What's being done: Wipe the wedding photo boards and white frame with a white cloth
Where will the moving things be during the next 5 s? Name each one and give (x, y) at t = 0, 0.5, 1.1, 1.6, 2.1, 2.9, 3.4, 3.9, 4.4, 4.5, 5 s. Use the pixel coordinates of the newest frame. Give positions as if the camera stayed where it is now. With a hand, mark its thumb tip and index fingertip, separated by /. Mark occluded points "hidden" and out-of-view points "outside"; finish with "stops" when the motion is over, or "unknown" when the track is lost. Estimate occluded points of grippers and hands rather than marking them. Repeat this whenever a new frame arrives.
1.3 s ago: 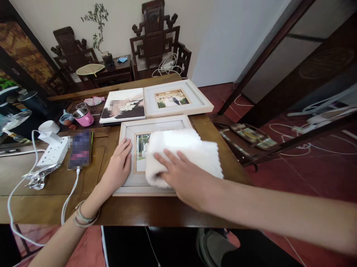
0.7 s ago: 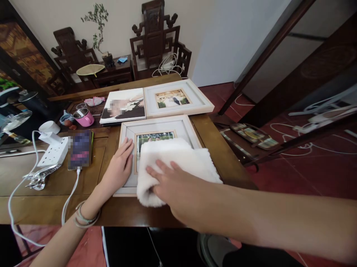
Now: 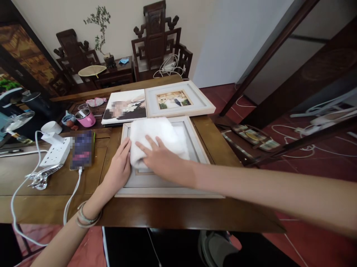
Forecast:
white fluffy cloth: (158, 142) (159, 129) (157, 171) (178, 186) (231, 186) (242, 162) (143, 131) (170, 122) (217, 155) (213, 152) (145, 120)
left hand: (131, 153)/(134, 139) (133, 154)/(135, 137) (121, 147)/(128, 135) (135, 154)/(137, 142) (140, 157)/(140, 144) (140, 157)/(142, 145) (139, 158)/(143, 156) (138, 158)/(143, 148) (136, 156)/(139, 145) stops
right hand: (151, 162)/(142, 161) (154, 146)/(143, 141) (140, 201)/(138, 194) (149, 224)/(151, 216) (204, 214)/(199, 214) (248, 188)/(221, 195) (148, 143)/(134, 143) (170, 136)/(161, 142) (221, 173)/(209, 183) (222, 168)/(208, 178) (142, 135)/(135, 136)

